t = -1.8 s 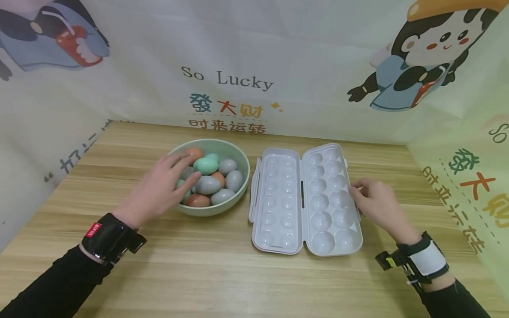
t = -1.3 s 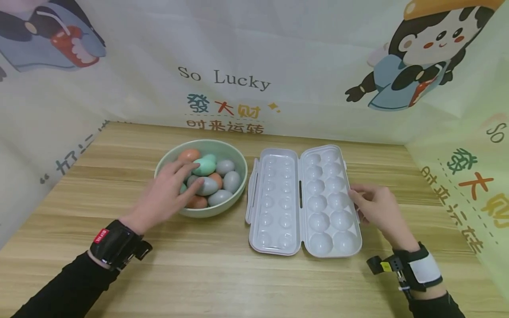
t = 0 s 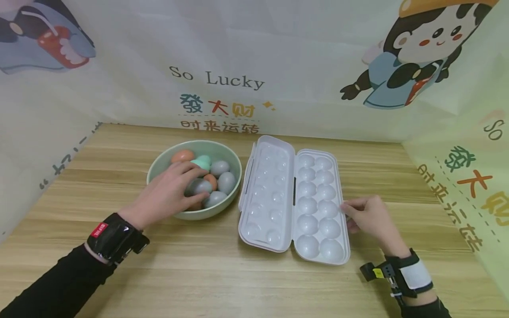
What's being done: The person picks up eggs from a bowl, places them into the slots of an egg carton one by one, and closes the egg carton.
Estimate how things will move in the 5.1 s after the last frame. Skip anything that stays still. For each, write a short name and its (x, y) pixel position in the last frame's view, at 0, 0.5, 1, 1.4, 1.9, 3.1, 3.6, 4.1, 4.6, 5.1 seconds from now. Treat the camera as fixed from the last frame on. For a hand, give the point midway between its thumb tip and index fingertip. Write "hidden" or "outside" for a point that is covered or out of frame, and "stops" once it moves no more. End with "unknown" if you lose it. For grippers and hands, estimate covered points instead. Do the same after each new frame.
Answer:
gray egg: (202, 187) (203, 187) (203, 187) (203, 187) (196, 185) (187, 184) (186, 180) (198, 165) (215, 156) (237, 145)
left hand: (206, 183) (208, 186) (208, 189) (205, 189) (199, 184) (194, 179) (191, 179) (203, 164) (219, 157) (241, 147)

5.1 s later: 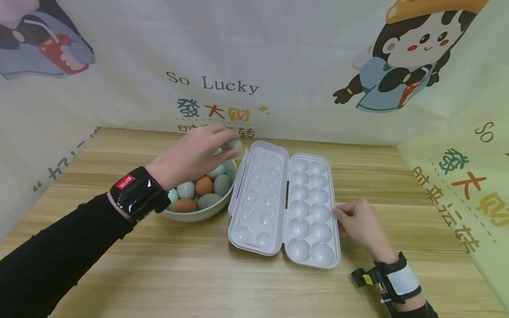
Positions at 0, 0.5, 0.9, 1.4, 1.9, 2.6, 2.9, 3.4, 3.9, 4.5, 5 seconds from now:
gray egg: (231, 147) (253, 141) (273, 140) (298, 145) (309, 146) (307, 155) (307, 158) (306, 161) (304, 163) stops
left hand: (235, 149) (255, 145) (270, 147) (295, 149) (303, 151) (302, 156) (302, 159) (301, 162) (298, 162) stops

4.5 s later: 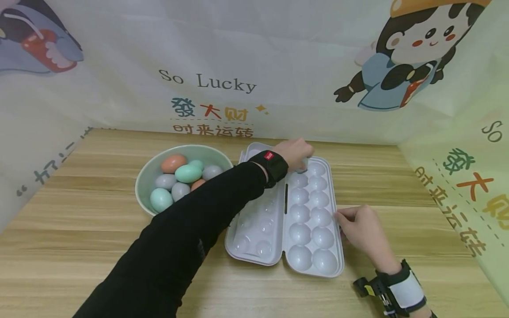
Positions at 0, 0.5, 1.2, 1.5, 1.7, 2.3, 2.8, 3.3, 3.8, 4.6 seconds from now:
left hand: (297, 165) (296, 166) (296, 165) (294, 161) (294, 161) (295, 145) (248, 138) (198, 167) (179, 192) (179, 205)

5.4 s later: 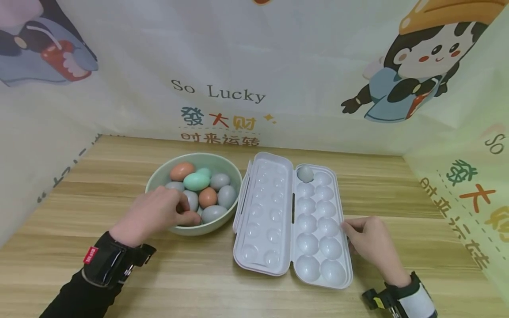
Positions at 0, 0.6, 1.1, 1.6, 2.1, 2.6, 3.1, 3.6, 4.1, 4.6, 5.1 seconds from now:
brown egg: (188, 219) (188, 218) (186, 217) (185, 214) (184, 204) (184, 191) (185, 185) (187, 178) (192, 178) (200, 178) (220, 173)
left hand: (192, 217) (191, 217) (189, 215) (189, 211) (190, 202) (193, 188) (192, 182) (193, 178) (197, 178) (204, 178) (224, 175)

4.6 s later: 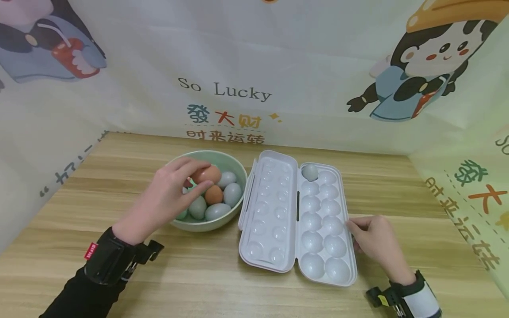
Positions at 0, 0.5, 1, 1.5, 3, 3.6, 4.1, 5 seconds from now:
brown egg: (208, 175) (227, 170) (244, 174) (252, 173) (296, 172) (307, 176) hidden hidden
left hand: (210, 175) (230, 173) (244, 178) (252, 177) (286, 176) (294, 178) (307, 172) (320, 170)

